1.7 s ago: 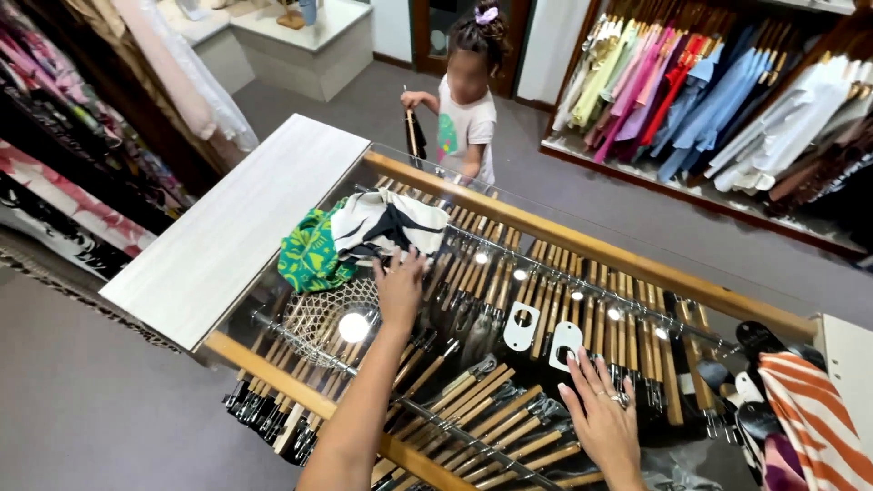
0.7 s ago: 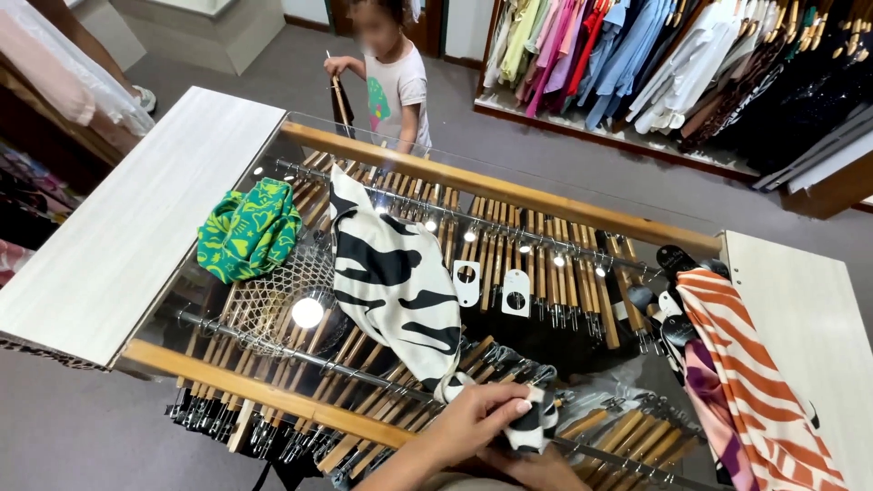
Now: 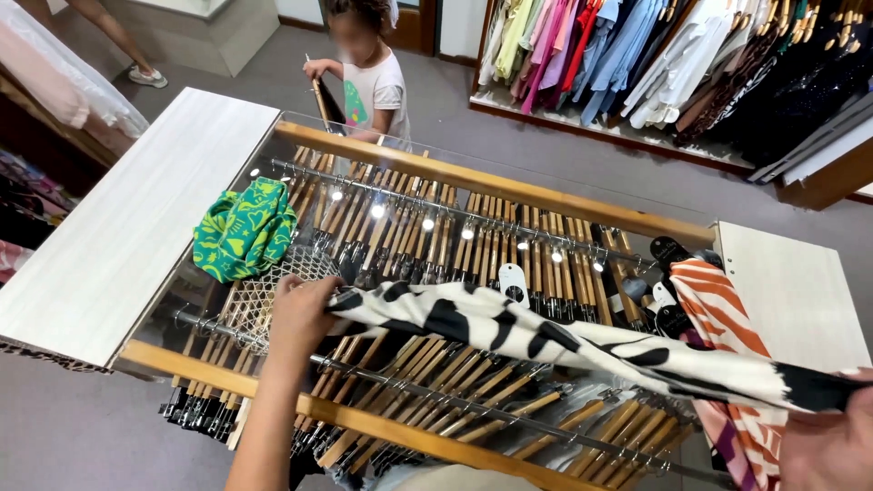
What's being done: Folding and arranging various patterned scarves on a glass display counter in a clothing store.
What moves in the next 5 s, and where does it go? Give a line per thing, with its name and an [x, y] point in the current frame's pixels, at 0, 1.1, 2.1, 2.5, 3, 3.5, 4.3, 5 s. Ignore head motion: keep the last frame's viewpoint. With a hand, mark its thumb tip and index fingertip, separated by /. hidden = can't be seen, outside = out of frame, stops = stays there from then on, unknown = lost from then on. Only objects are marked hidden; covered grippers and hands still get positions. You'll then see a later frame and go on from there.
black and cream patterned scarf: [546, 338] [484, 372] [487, 312] [450, 300] [414, 314] [523, 352] [480, 344] [517, 306]
plastic scarf hanger tag: [513, 282] [495, 222] [484, 208] stops
left hand: [349, 314]/[342, 288] [492, 264]/[486, 234] [256, 257]/[270, 239] [293, 275]/[290, 256] [151, 261]/[153, 273] [250, 273]/[255, 268] [330, 353]/[319, 332] [302, 224]/[301, 224]
right hand: [870, 387]/[851, 378] [528, 343]/[544, 362] outside [636, 324]/[629, 312] [634, 301]/[623, 305] [697, 313]/[699, 333] [621, 457]/[626, 418] [771, 354]/[773, 339]

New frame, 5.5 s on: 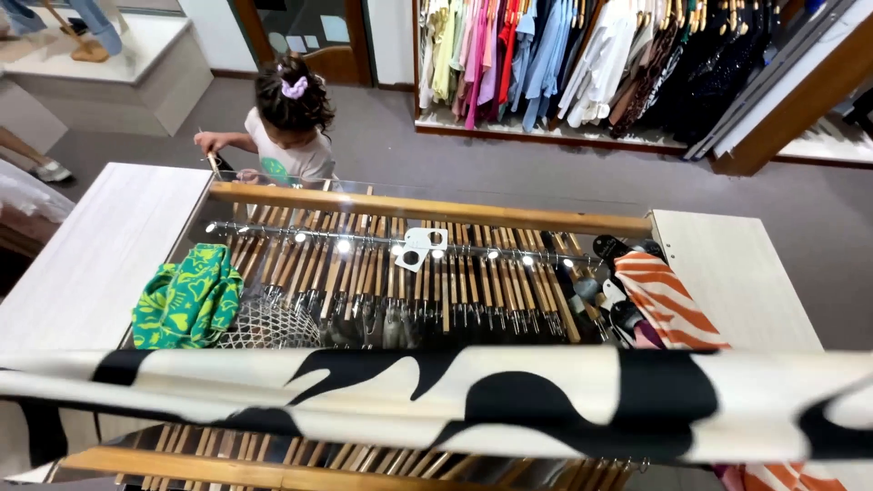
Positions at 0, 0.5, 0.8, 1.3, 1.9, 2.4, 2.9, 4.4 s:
black and cream patterned scarf: [436, 398] [496, 348] [477, 318] [469, 339] [461, 369] [461, 298] [449, 353] [461, 360]
left hand: [100, 317]/[121, 298] [141, 226]/[149, 226] [188, 252]/[191, 248] [204, 394]/[210, 381] [403, 305]/[394, 283] [376, 245]/[376, 241] [345, 389]/[347, 383] [402, 387]/[397, 320]

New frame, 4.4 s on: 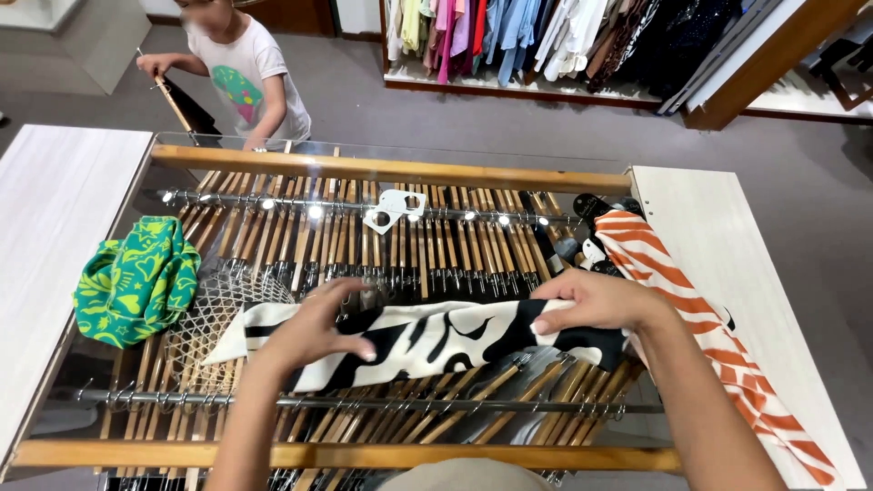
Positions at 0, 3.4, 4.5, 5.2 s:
black and cream patterned scarf: [443, 338] [344, 323] [353, 337] [355, 350]
plastic scarf hanger tag: [406, 203] [386, 313] [395, 341] [411, 335]
left hand: [382, 369]/[374, 298] [403, 374]/[403, 367] [411, 327]/[385, 344] [413, 348]/[418, 332]
right hand: [529, 334]/[527, 332] [404, 319]/[397, 327] [418, 363]/[419, 351] [441, 335]/[439, 334]

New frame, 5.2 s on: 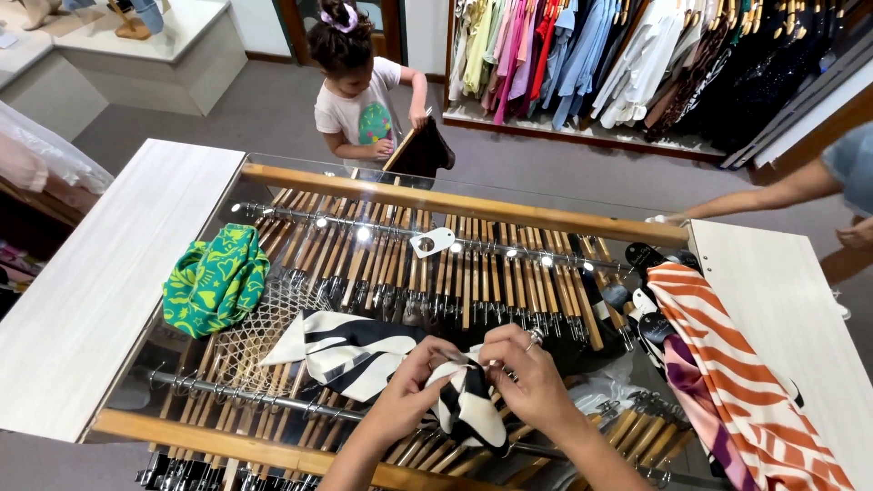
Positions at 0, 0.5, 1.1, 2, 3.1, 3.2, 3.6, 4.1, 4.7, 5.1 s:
black and cream patterned scarf: [402, 368] [402, 375] [420, 390] [458, 409] [540, 448] [550, 453] hidden [638, 469] [590, 378] [795, 427]
plastic scarf hanger tag: [461, 360] [454, 351] [461, 352] [468, 334] [509, 277] [524, 267] [576, 210] [697, 169] [674, 291] outside
left hand: [458, 374]/[464, 359] [444, 355]/[453, 363] [460, 366]/[478, 360] [465, 361]/[467, 353] [521, 298]/[529, 289] [522, 290]/[530, 280] [571, 275]/[567, 205] [546, 342]/[552, 313] [569, 411]/[543, 253] [602, 437]/[622, 419]
right hand: [485, 366]/[484, 364] [477, 366]/[470, 363] [493, 373]/[484, 359] [490, 360]/[484, 360] [529, 265]/[504, 262] [532, 260]/[510, 258] [634, 311]/[565, 196] [698, 149]/[677, 171] [673, 292]/[657, 283] outside

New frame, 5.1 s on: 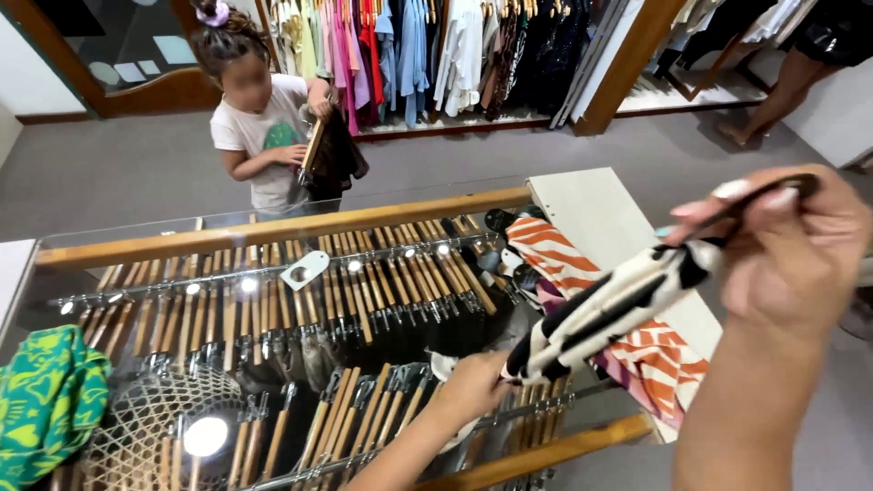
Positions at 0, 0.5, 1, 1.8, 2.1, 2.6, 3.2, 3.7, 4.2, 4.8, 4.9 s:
black and cream patterned scarf: [600, 314] [737, 301] [577, 294] [556, 328] stops
green and yellow patterned scarf: [48, 406] [48, 406] [48, 406] [48, 406] [43, 360] [112, 334] [251, 415] [245, 409] [220, 403] [283, 283] [302, 274]
plastic scarf hanger tag: [304, 270] [304, 270] [304, 270] [304, 270] [288, 264] [328, 341] [344, 343] [357, 345] [320, 286] stops
plastic scarf hanger tag: [743, 207] [679, 161] [586, 199] [473, 245] stops
left hand: [509, 385]/[519, 363] [683, 413]/[671, 359] [461, 414]/[450, 403] [137, 400]/[78, 419] [103, 353]/[55, 359] [125, 365]/[122, 336] [254, 421]/[249, 399] [309, 411]/[257, 367] [271, 371]/[254, 368] [147, 371]/[130, 351] [123, 374]/[110, 351]
right hand: [764, 194]/[739, 196] [680, 156]/[676, 156] [490, 201]/[488, 187] [293, 293]/[306, 253] [264, 286]/[271, 260] [307, 372]/[311, 336] [310, 385]/[319, 379] [354, 366]/[359, 332] [266, 390]/[267, 346] [317, 219]/[311, 226] [345, 203]/[335, 207]

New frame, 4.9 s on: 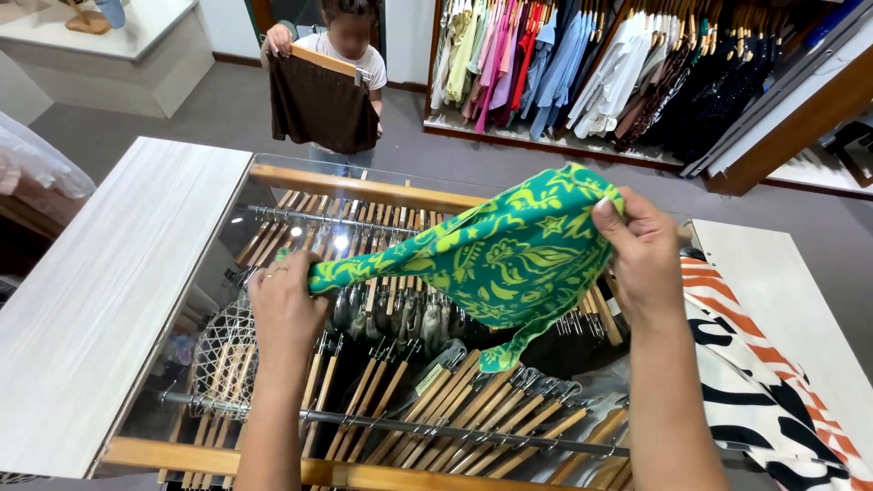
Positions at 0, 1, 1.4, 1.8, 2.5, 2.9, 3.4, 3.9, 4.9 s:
green and yellow patterned scarf: [511, 252] [469, 388] [420, 386] [425, 378] [428, 387] [432, 387] [417, 384] [391, 379] [384, 386]
plastic scarf hanger tag: [480, 268] [480, 268] [480, 268] [480, 268] [480, 268] [480, 268] [480, 268] [480, 267] [534, 376]
left hand: [318, 291]/[318, 267] [301, 359]/[294, 352] [239, 366]/[238, 363] [228, 341]/[207, 345] [347, 438]/[348, 427] [352, 365]/[342, 351] [475, 412]/[471, 351] [463, 383]/[468, 380] [466, 365]/[472, 358]
right hand: [601, 198]/[585, 199] [555, 435]/[568, 441] [513, 357]/[514, 331] [637, 357]/[651, 343] [551, 410]/[547, 408] [525, 366]/[532, 358] [476, 374]/[481, 372] [464, 283]/[495, 245] [537, 394]/[527, 363]

